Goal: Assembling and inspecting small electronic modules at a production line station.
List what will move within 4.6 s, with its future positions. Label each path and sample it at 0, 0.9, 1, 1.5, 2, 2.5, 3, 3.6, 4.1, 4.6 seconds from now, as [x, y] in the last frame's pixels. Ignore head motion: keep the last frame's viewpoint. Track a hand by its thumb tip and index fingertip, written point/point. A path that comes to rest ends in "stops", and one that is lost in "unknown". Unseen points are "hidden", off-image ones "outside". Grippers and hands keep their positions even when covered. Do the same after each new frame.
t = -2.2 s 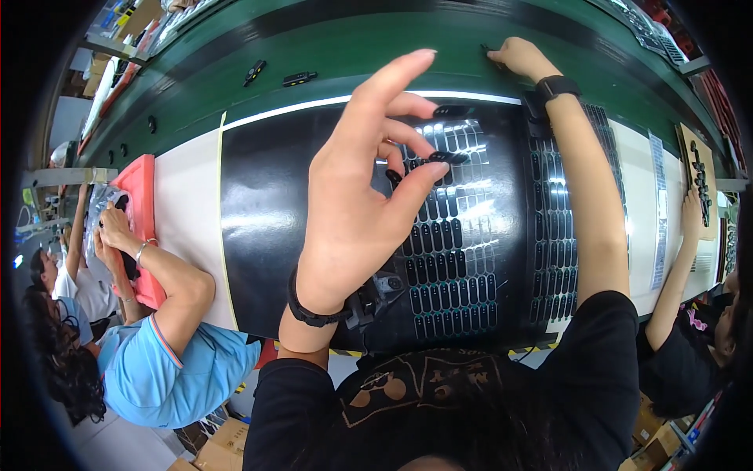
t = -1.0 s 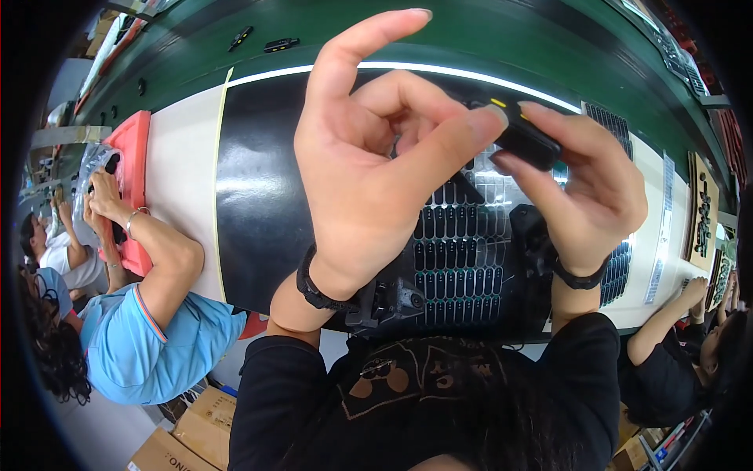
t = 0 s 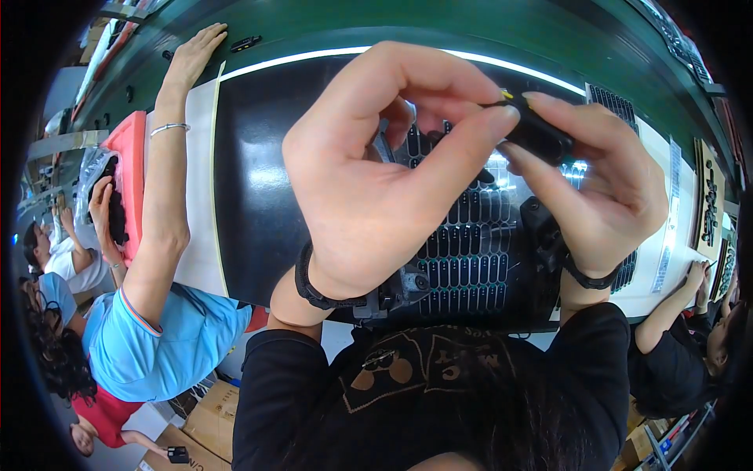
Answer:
black electronic module: [532, 126] [468, 84] [477, 77] [516, 18] stops
left hand: [476, 124]/[466, 81] [467, 89]/[470, 68] [468, 89]/[470, 68] [443, 82]/[439, 69] [445, 89]/[442, 77] [448, 100]/[441, 85] [442, 98]/[437, 85] [441, 100]/[435, 87] [443, 100]/[437, 87] [448, 104]/[440, 90]
right hand: [522, 155]/[540, 100] [501, 99]/[493, 69] [511, 76]/[497, 59] [538, 49]/[537, 38] [534, 60]/[530, 63] [527, 66]/[526, 73] stops

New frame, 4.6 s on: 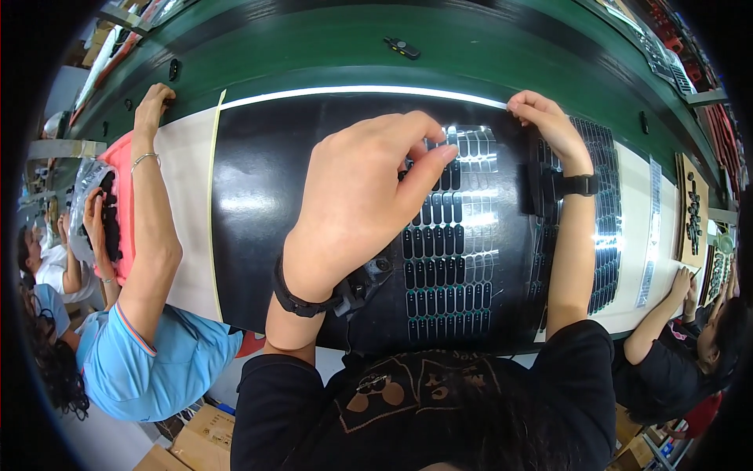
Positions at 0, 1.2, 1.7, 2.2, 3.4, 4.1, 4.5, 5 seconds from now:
black electronic module: [644, 121] [644, 121] [644, 121] [644, 121] [592, 76] [459, 134] [479, 155] [484, 155]
black oval sticker: hidden hidden hidden hidden hidden [481, 191] [493, 173] [507, 176]
left hand: [438, 154]/[431, 142] [440, 159]/[432, 141] [439, 159]/[430, 141] [437, 160]/[432, 144] [433, 168]/[428, 147] [448, 201]/[426, 130] [458, 169]/[419, 116] [464, 172]/[433, 140]
right hand: [514, 104]/[511, 110] [514, 105]/[509, 110] [513, 104]/[509, 109] [517, 106]/[510, 108] [583, 70]/[598, 82] [495, 161]/[507, 110] [484, 204]/[501, 148] [491, 201]/[507, 146]

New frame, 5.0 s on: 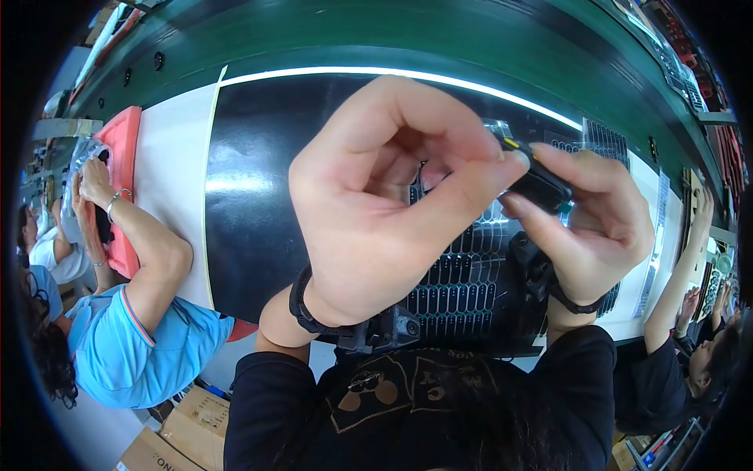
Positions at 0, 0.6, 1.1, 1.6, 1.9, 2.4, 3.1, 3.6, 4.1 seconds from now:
black electronic module: [533, 175] [535, 182] [535, 153] [506, 48] [524, 24] [524, 24] [524, 24] [524, 24] hidden
black electronic module: [653, 148] [653, 148] [653, 148] [653, 148] [653, 148] [650, 84] [544, 138] [515, 181] [519, 190]
black oval sticker: hidden hidden hidden hidden hidden [453, 165] [485, 179] [507, 200] [518, 200]
left hand: [495, 182]/[469, 144] [495, 181]/[481, 147] [524, 176]/[512, 157] [455, 153]/[443, 146] [464, 159]/[441, 154] [448, 169]/[445, 153] [451, 171]/[442, 160] [466, 190]/[417, 149] [475, 189]/[429, 154]
right hand: [513, 209]/[539, 154] [514, 211]/[544, 160] [538, 193]/[558, 138] [521, 51]/[507, 39] [613, 83]/[626, 85] [615, 68]/[604, 69] [534, 144]/[526, 113] [494, 209]/[506, 150] [497, 216]/[511, 156]

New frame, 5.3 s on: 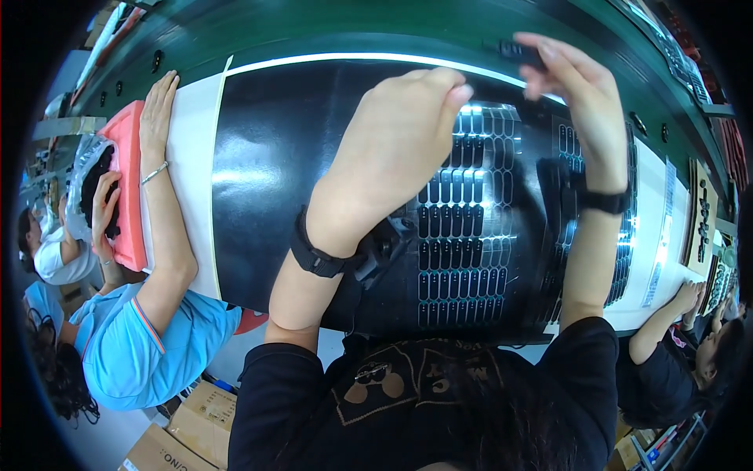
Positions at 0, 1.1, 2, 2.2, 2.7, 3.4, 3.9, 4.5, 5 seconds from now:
black electronic module: [518, 52] [477, 31] stops
black electronic module: [638, 122] [638, 122] [611, 91] [605, 52] [609, 124] [573, 166] [579, 184] [572, 195] [561, 186]
clear sheet of black oval stickers: [467, 217] [472, 226] [476, 230] stops
black oval sticker: hidden hidden [472, 136] [485, 137] [530, 188] [569, 186] [569, 191] [571, 204] hidden
black oval sticker: hidden hidden [511, 93] [514, 81] [545, 96] [565, 125] [556, 128] [567, 145] [572, 121]
left hand: [462, 100]/[456, 85] [469, 147]/[473, 142] [470, 139]/[498, 92] [472, 139]/[493, 80] [485, 180]/[498, 75] [521, 170]/[501, 68] [522, 177]/[514, 87] [526, 185]/[534, 103] [536, 181]/[548, 109]
right hand: [541, 54]/[521, 39] [487, 135]/[499, 110] [600, 90]/[605, 84] [590, 50]/[597, 46] [568, 119]/[567, 103] [547, 184]/[569, 137] [540, 208]/[572, 158] [539, 215]/[580, 177] [559, 201]/[583, 160]

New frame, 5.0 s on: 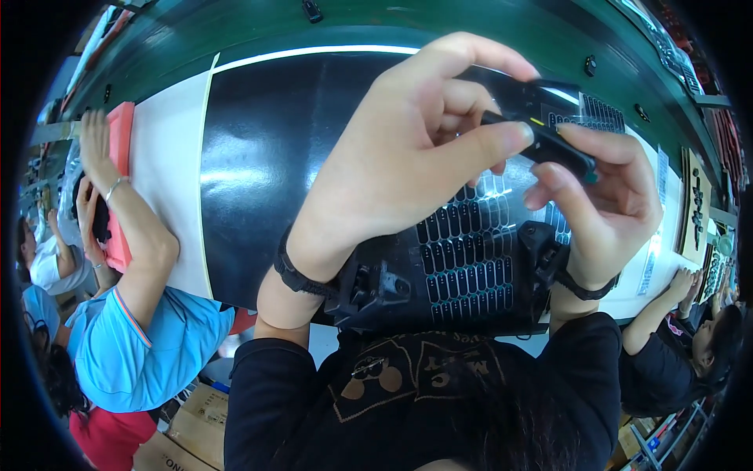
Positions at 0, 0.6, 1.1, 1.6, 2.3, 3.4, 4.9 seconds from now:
black electronic module: [544, 139] [496, 19] stops
black electronic module: [591, 66] [559, 37] [550, 29] [512, 125] [531, 159] [491, 117] outside
black electronic module: [641, 112] [641, 112] [641, 112] [641, 112] [641, 112] [641, 112] [525, 81]
black oval sticker: [553, 85] [487, 58] [514, 153] [522, 167] [541, 170] hidden hidden
left hand: [519, 148]/[528, 76] [470, 127]/[477, 69] [484, 148]/[475, 135] [463, 151]/[437, 166] [487, 146]/[464, 159] [479, 134]/[472, 109] [427, 122]/[438, 79]
right hand: [547, 169]/[569, 125] [537, 23]/[568, 13] [551, 19]/[539, 17] [502, 156]/[517, 91] [515, 182]/[536, 122] [517, 145]/[516, 89] [506, 101]/[513, 75]

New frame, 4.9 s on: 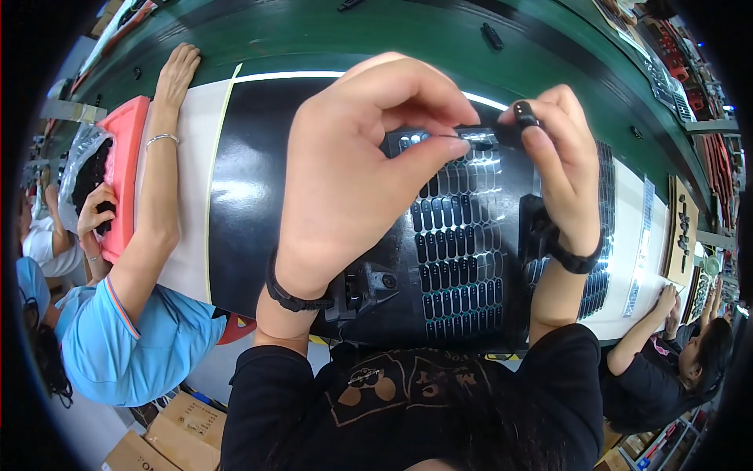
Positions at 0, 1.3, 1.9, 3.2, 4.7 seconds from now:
black electronic module: [525, 117] [521, 162] [521, 166] [472, 64] [472, 64]
clear sheet of black oval stickers: [458, 233] [458, 233] [458, 233] [454, 227] [473, 222]
black oval sticker: [468, 139] [523, 168] hidden hidden hidden
left hand: [448, 147]/[462, 113] [491, 159]/[480, 132] [511, 178]/[512, 154] [415, 132]/[415, 125] [416, 122]/[434, 72]
right hand: [509, 133]/[516, 112] [509, 184]/[519, 136] [527, 185]/[532, 147] [475, 121]/[483, 100] [544, 74]/[547, 56]

